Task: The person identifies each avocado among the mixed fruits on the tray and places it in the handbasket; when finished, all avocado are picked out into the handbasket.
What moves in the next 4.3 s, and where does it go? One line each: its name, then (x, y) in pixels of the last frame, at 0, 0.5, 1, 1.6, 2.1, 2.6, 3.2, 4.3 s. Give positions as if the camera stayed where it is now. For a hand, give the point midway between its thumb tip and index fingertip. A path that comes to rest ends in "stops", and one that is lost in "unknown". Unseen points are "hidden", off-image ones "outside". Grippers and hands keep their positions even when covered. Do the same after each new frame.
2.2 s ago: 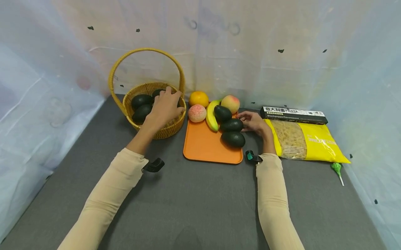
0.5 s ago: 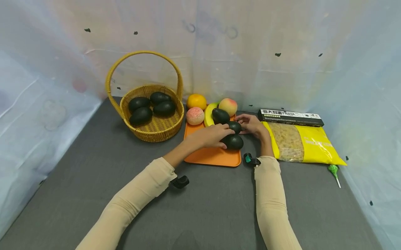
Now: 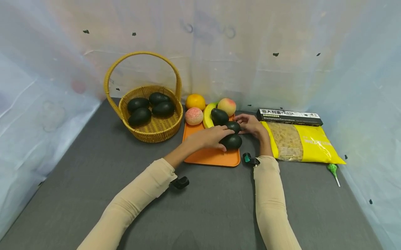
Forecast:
dark green avocado: (231, 142) (230, 143) (227, 131) (195, 109) (172, 103) (170, 109) (168, 116) (168, 118)
left hand: (228, 142) (228, 143) (224, 131) (192, 108) (169, 102) (166, 109) (166, 116) (167, 116)

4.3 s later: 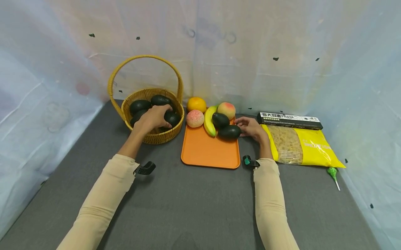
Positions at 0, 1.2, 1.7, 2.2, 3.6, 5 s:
dark green avocado: (229, 132) (229, 132) (229, 132) (230, 132) (230, 133) (225, 120)
left hand: (169, 118) (197, 114) (221, 127) (226, 131) (229, 132) (221, 119)

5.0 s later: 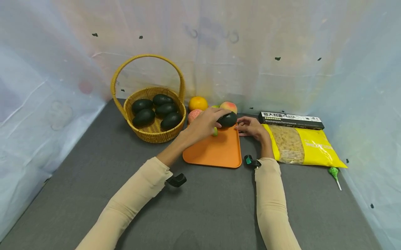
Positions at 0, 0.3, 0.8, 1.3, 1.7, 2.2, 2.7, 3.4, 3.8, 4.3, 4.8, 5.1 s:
dark green avocado: (226, 119) (211, 109) (173, 106) (156, 113) (153, 120) (153, 125) stops
left hand: (223, 119) (208, 110) (166, 106) (149, 113) (149, 119) (147, 125) (144, 125) (142, 123) (148, 118) (168, 105) (194, 103) (210, 108)

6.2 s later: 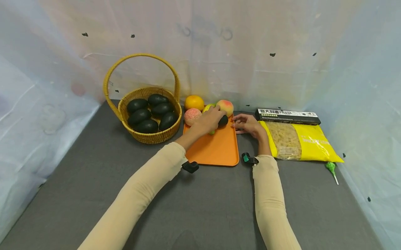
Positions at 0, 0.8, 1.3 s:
dark green avocado: (221, 119) (221, 115) (202, 102)
left hand: (221, 119) (220, 116) (200, 103)

